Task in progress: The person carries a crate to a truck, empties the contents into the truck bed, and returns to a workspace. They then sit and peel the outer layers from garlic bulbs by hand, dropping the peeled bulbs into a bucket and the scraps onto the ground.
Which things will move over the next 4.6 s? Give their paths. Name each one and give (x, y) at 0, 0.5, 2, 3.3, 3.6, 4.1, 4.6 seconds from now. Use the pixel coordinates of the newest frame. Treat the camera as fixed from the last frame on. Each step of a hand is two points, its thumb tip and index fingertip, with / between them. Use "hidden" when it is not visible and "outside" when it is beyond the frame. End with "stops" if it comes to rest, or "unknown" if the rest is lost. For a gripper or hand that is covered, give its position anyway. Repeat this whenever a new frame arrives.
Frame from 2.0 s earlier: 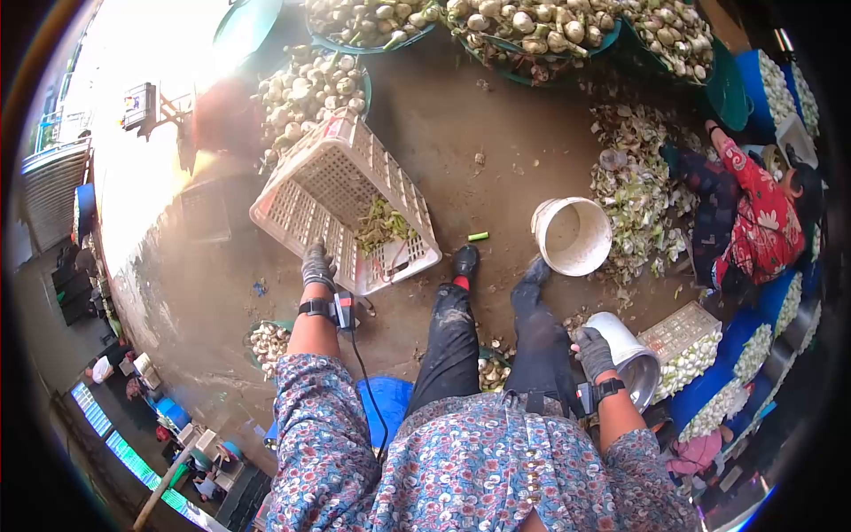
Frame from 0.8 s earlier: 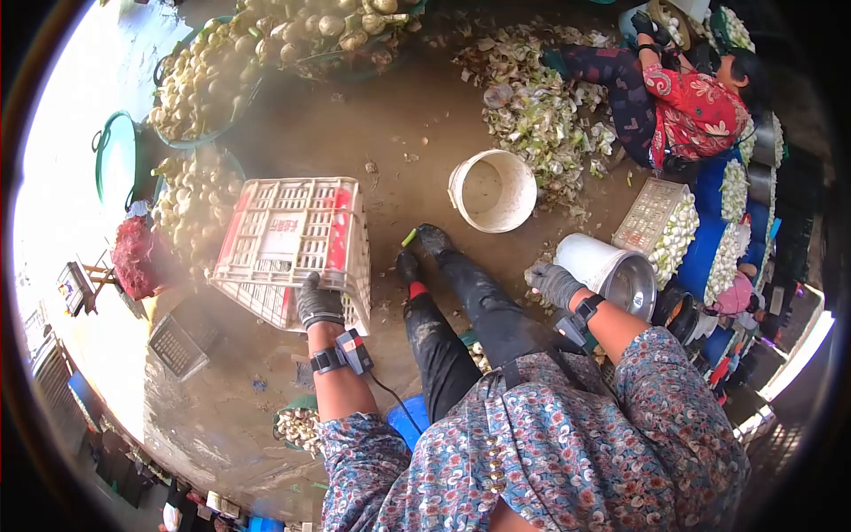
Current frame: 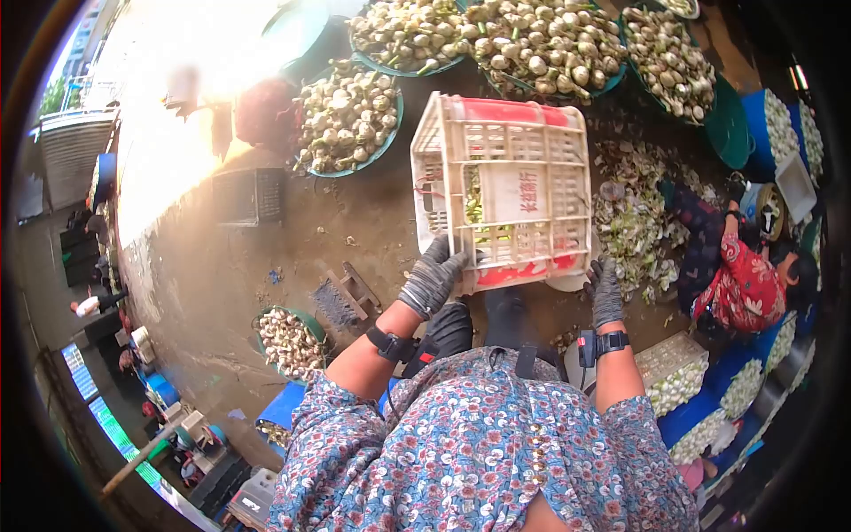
white plastic crate with red stripes: (503, 190) (433, 233) (135, 252) (106, 244) (100, 205) (101, 131) (117, 72)
left hand: (463, 254)/(466, 240) (414, 297)/(400, 272) (134, 293)/(138, 291) (105, 265)/(107, 262) (93, 226)/(96, 225) (93, 149)/(93, 148) (105, 86)/(107, 83)
right hand: (610, 261)/(594, 256) (567, 252)/(560, 241) (147, 216)/(153, 214) (107, 226)/(114, 221) (107, 194)/(113, 191) (107, 123)/(113, 124) (126, 67)/(130, 68)

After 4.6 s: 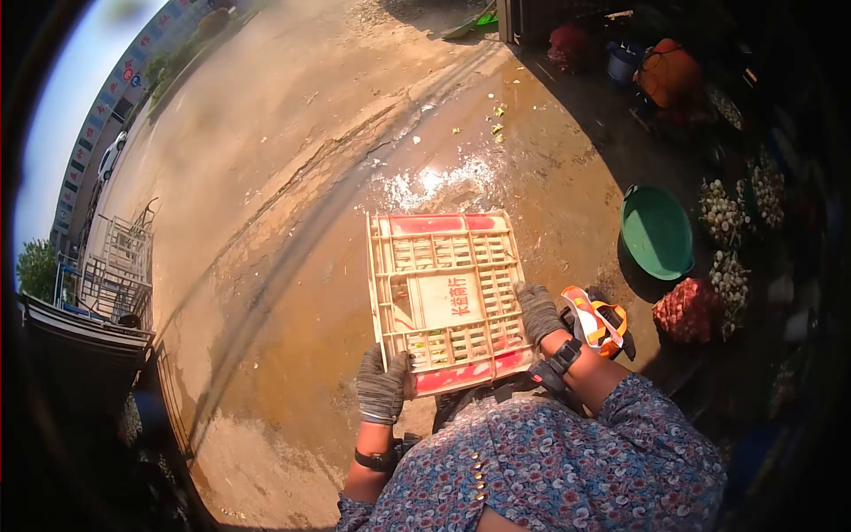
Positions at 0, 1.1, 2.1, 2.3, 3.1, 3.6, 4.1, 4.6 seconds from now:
white plastic crate with red stripes: (448, 301) (371, 38) outside outside outside outside outside outside
left hand: (392, 351)/(385, 340) (339, 39)/(340, 43) outside outside outside outside outside outside
right hand: (509, 283)/(511, 288) (407, 43)/(410, 51) outside/(388, 2) outside/(402, 2) outside outside outside outside

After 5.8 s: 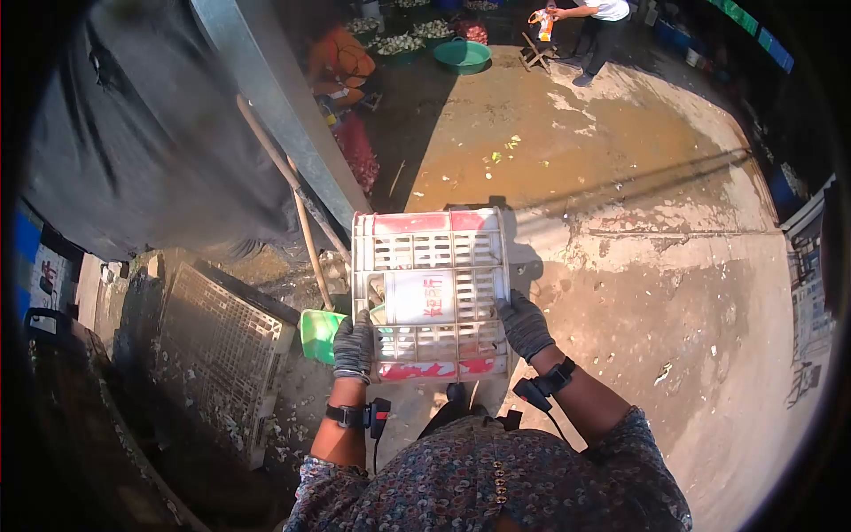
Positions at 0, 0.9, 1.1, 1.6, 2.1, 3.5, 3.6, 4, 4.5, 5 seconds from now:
white plastic crate with red stripes: (431, 295) (516, 121) (487, 96) (427, 56) (430, 20) (262, 86) (258, 99) (258, 132) (251, 157) (273, 157)
left hand: (365, 313)/(371, 324) (476, 114)/(476, 122) (452, 95)/(452, 97) (397, 51)/(397, 52) (405, 28)/(406, 27) (256, 70)/(253, 76) (248, 86)/(249, 90) (250, 122)/(249, 127) (250, 154)/(250, 160) (279, 152)/(280, 159)
right hand: (499, 304)/(505, 298) (560, 128)/(558, 129) (532, 100)/(531, 100) (472, 61)/(473, 61) (457, 9)/(458, 13) (355, 24)/(355, 29) (355, 29)/(354, 32) (354, 40)/(353, 43) stops

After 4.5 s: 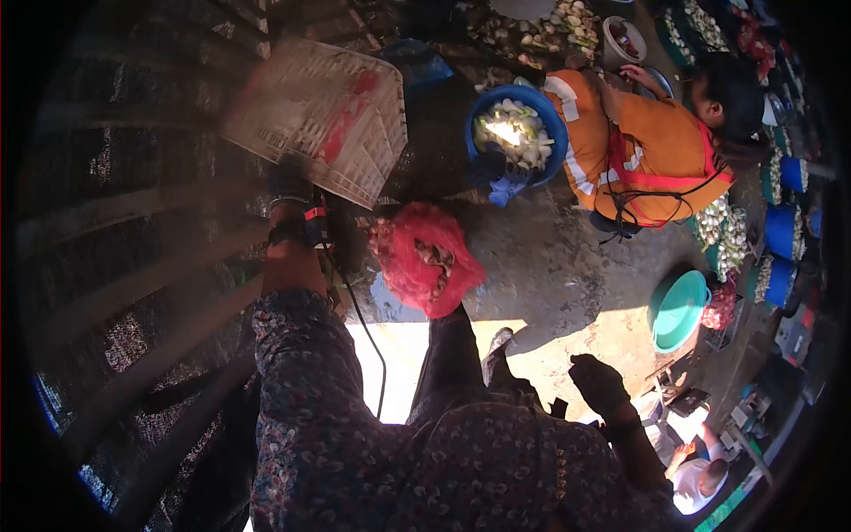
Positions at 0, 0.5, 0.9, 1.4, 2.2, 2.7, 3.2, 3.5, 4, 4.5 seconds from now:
white plastic crate with red stripes: (319, 120) (344, 161) (353, 139) (353, 139) (353, 139) hidden hidden hidden hidden hidden
left hand: (290, 155)/(291, 153) (334, 198)/(331, 198) (393, 228)/(391, 219) (625, 262)/(612, 251) (708, 237)/(699, 232) (737, 238)/(729, 235) (751, 181)/(746, 182) (751, 181)/(747, 183) (767, 196)/(762, 195) (771, 179)/(767, 177)
right hand: (574, 375)/(574, 365) (584, 367)/(585, 354) (609, 393)/(605, 390) (611, 424)/(606, 425) (701, 362)/(696, 363) (761, 303)/(759, 301) (764, 299)/(757, 307) (760, 297)/(755, 306) (771, 294)/(767, 295) (774, 294)/(767, 296)

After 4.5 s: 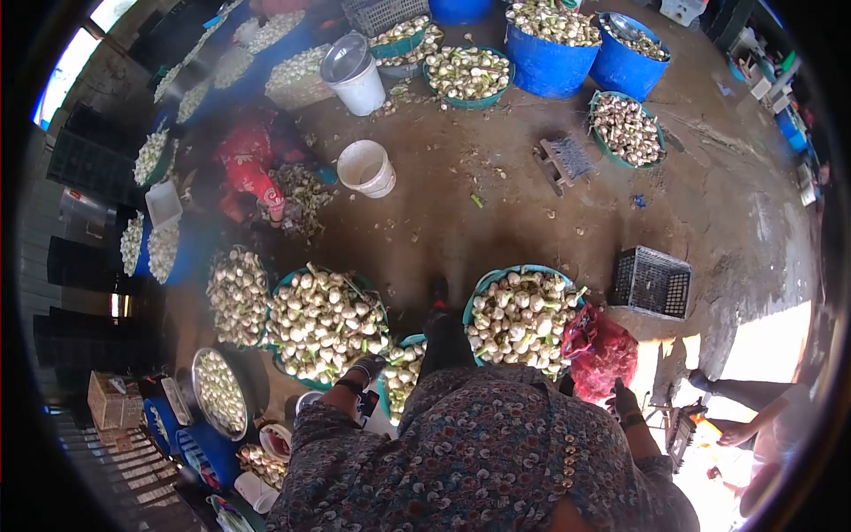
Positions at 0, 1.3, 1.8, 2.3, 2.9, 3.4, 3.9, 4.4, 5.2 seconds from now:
knife with wooden handle: hidden hidden (482, 74) (482, 74) (482, 74) (482, 74) (482, 74) (479, 69) (533, 15)
garlic bulb with green stem: hidden hidden hidden hidden (435, 50) (436, 52) (430, 66) (454, 80) (464, 74)
left hand: (385, 365)/(383, 365) (368, 205)/(366, 206) (398, 101)/(396, 107) (453, 102)/(453, 103) (443, 74)/(444, 72) (437, 56)/(433, 49) (427, 66)/(426, 65) (456, 79)/(454, 78) (460, 75)/(462, 74)
right hand: (619, 378)/(609, 391) (545, 118)/(554, 123) (543, 109)/(542, 112) (531, 128)/(531, 125) (542, 155)/(543, 159) (543, 156)/(545, 158) (513, 67)/(513, 69) (493, 67)/(484, 63) (527, 19)/(534, 15)

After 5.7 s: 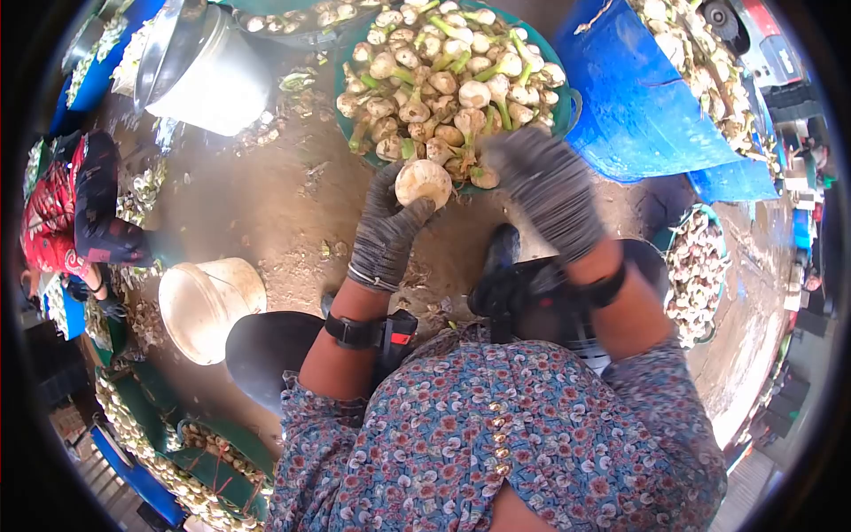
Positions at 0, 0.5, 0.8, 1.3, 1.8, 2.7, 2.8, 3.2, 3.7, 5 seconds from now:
white plastic bucket: (211, 309) (211, 309) (211, 309) (211, 309) (211, 309) (211, 309) (211, 309) (211, 309) (193, 316) (240, 233)
garlic bulb with green stem: (423, 184) (414, 173) (397, 166) (397, 257) (406, 289) (447, 265) (441, 264) (365, 249) (416, 279) (249, 239)
left hand: (428, 201)/(410, 163) (427, 198)/(401, 159) (414, 186)/(386, 155) (390, 287)/(388, 227) (413, 309)/(410, 246) (455, 284)/(442, 227) (454, 287)/(436, 223) (353, 254)/(358, 225) (211, 259)/(179, 264) (407, 230)/(399, 193)
right hand: (505, 169)/(490, 153) (445, 175)/(450, 165) (431, 166)/(436, 159) (535, 166)/(542, 163) (441, 295)/(426, 272) (466, 254)/(455, 235) (473, 258)/(458, 237) (441, 311)/(434, 273) (416, 257)/(413, 243) (443, 95)/(466, 71)

